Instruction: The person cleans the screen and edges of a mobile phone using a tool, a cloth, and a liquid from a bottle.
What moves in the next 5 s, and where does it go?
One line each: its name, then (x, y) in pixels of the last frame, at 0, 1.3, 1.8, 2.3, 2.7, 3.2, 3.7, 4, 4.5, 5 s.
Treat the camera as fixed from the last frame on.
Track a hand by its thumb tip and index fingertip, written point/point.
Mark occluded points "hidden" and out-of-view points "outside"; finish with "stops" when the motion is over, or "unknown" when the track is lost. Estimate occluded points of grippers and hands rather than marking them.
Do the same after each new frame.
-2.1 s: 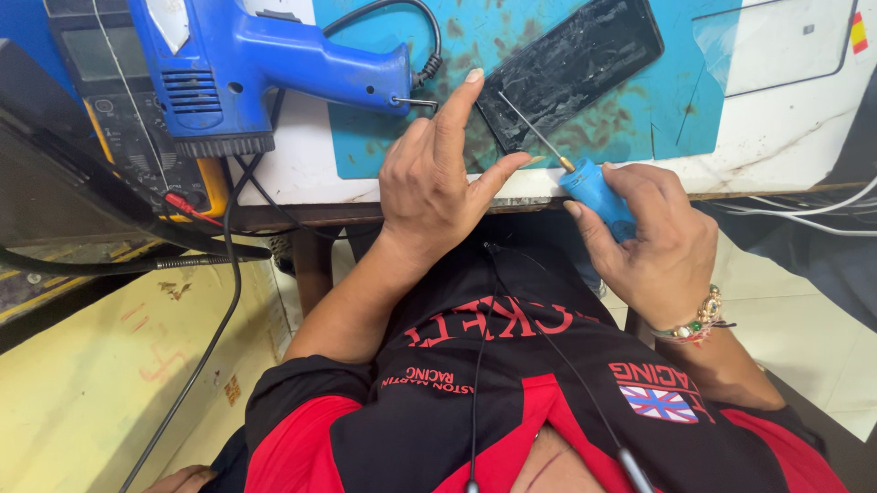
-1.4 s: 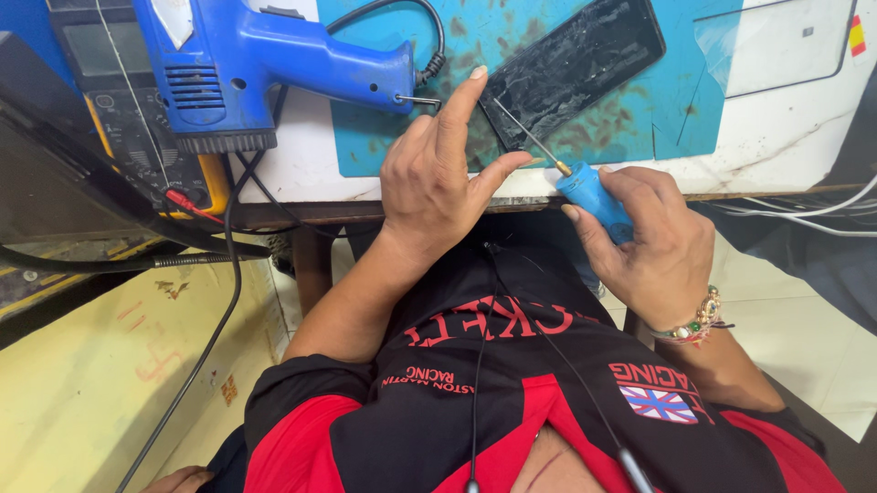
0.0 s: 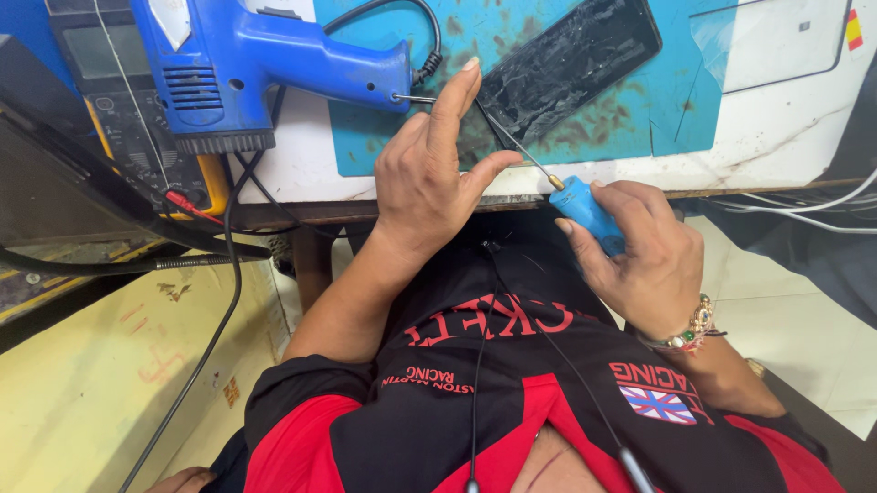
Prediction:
light blue rotary glue remover tool: (586, 212) (665, 138) (653, 144) (631, 155) (612, 166) (602, 175) (594, 178) (589, 180) (602, 206) (626, 253)
left hand: (522, 164)/(467, 62) (523, 160)/(476, 87) (524, 161)/(476, 86) (525, 162)/(474, 85) (526, 161)/(465, 85) (525, 160)/(466, 86) (523, 159)/(464, 86) (525, 160)/(466, 86) (509, 185)/(504, 150) (498, 246)/(510, 226)
right hand: (566, 225)/(598, 190) (643, 148)/(686, 124) (629, 155)/(669, 132) (606, 161)/(648, 137) (588, 177)/(628, 149) (579, 184)/(615, 156) (572, 191)/(604, 151) (567, 195)/(598, 155) (584, 225)/(608, 186) (620, 280)/(624, 230)

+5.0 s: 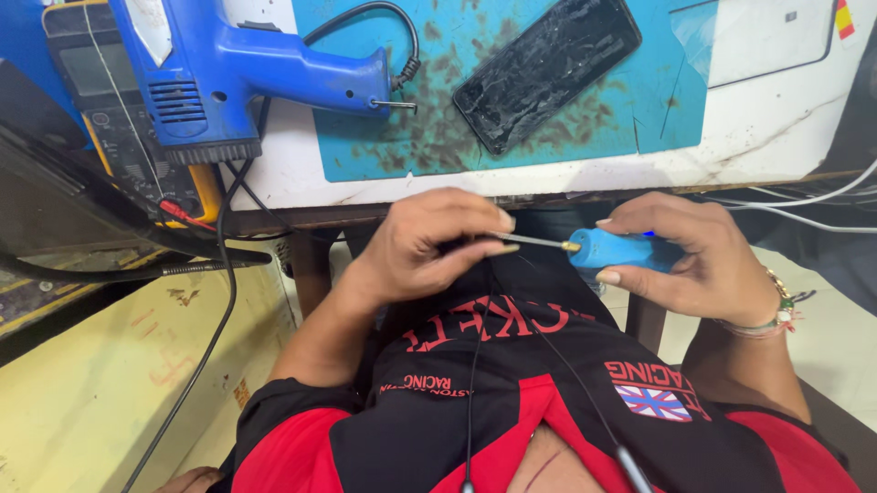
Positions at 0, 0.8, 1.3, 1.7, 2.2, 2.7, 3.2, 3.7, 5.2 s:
black mobile phone screen: (547, 67) (552, 67) (543, 56) (547, 55) (553, 53) (579, 71) (576, 75) (576, 71) (572, 67)
light blue rotary glue remover tool: (617, 251) (634, 135) (708, 98) (709, 166) (672, 183) (633, 186) (618, 193) stops
left hand: (487, 246)/(498, 226) (543, 186)/(487, 92) (479, 106)/outside unknown
right hand: (611, 277)/(614, 227) (678, 110)/(622, 99) (770, 91)/(717, 76) (759, 166)/(709, 151) (679, 182)/(684, 156) (605, 189)/(647, 168) (591, 196)/(633, 175) stops

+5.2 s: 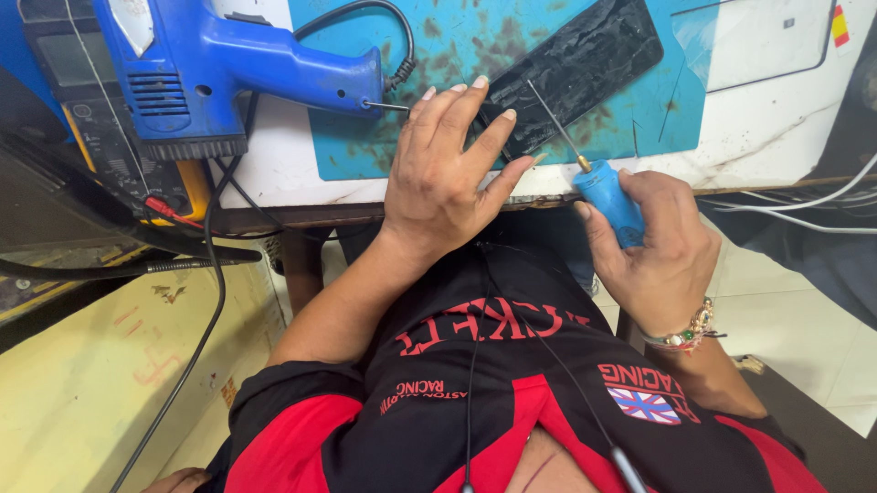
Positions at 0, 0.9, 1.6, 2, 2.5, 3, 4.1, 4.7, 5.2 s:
light blue rotary glue remover tool: (608, 201) (600, 206) (598, 205) (614, 237) (646, 241) (679, 142) (677, 145) (673, 145) (669, 147)
left hand: (527, 163)/(508, 112) (526, 164)/(507, 114) (525, 165)/(506, 114) (507, 212)/(514, 187) (431, 197)/(430, 201) (533, 168)/(484, 65) (529, 164)/(487, 74) stops
right hand: (585, 205)/(627, 185) (577, 211)/(614, 187) (575, 216)/(613, 183) (597, 260)/(617, 216) (637, 266)/(645, 220) (653, 153)/(697, 133) (650, 155)/(693, 133) (650, 155)/(691, 136) (644, 154)/(688, 138)

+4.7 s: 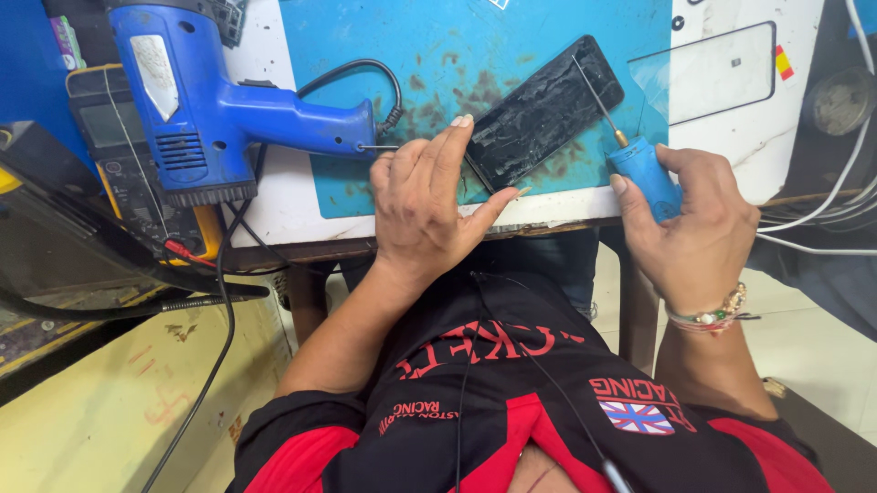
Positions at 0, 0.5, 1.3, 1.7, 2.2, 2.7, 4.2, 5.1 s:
light blue rotary glue remover tool: (644, 175) (641, 177) (638, 181) (653, 171) (647, 172) (647, 175) (807, 61) hidden
right hand: (624, 185)/(660, 167) (618, 184)/(658, 168) (615, 190)/(654, 169) (632, 181)/(671, 163) (627, 182)/(664, 164) (627, 186)/(662, 164) (769, 88)/(805, 56) unknown

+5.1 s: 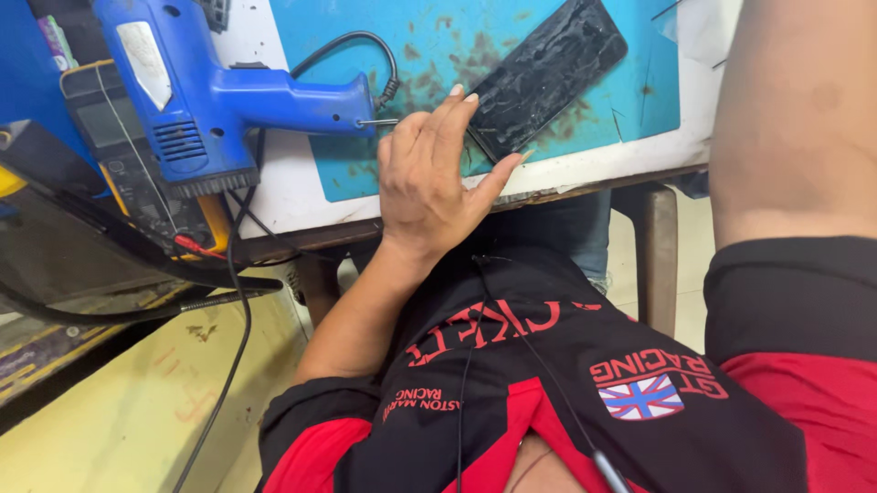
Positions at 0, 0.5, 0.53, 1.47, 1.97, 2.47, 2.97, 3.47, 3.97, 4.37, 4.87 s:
dark bottle with needle-tip cap: hidden (713, 13) (713, 13) (645, 43) (730, 1) (717, 23) (695, 40) (694, 39) (743, 75) (830, 48) (823, 47)

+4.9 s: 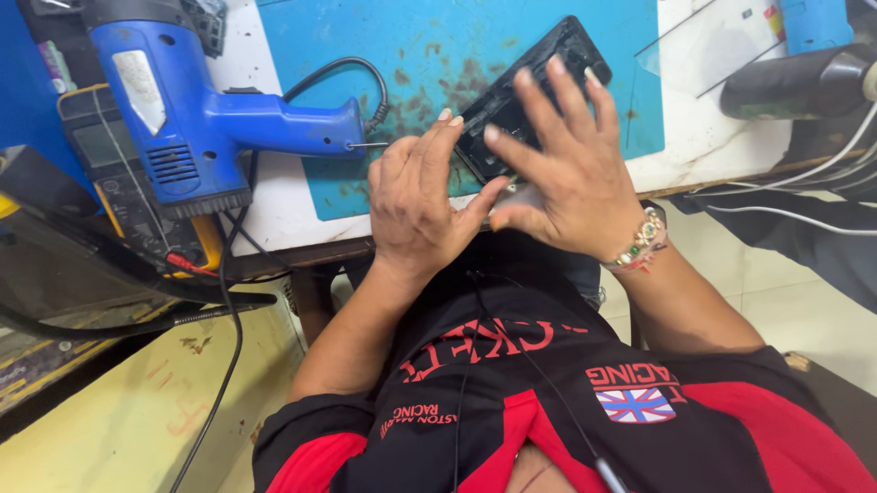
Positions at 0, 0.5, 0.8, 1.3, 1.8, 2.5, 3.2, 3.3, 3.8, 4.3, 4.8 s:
dark bottle with needle-tip cap: (792, 86) (792, 86) (792, 86) (792, 86) (792, 86) (792, 86) (792, 86) (792, 86) (792, 86) (792, 86) (744, 93)
left hand: (502, 183)/(454, 119) (503, 184)/(455, 120) (500, 186)/(450, 121) (498, 183)/(452, 118) (496, 181)/(448, 121) (497, 181)/(448, 117) (499, 181)/(452, 118) (497, 181)/(449, 118) (500, 177)/(450, 116) (485, 177)/(440, 106) (484, 178)/(440, 113)
right hand: (489, 221)/(493, 132) (505, 151)/(535, 67) (493, 155)/(526, 59) (470, 224)/(495, 125) (508, 123)/(560, 36) (501, 141)/(558, 47) (494, 225)/(498, 145) (517, 186)/(543, 102) (505, 212)/(515, 134) (668, 171)/(777, 149) (699, 127)/(756, 71)

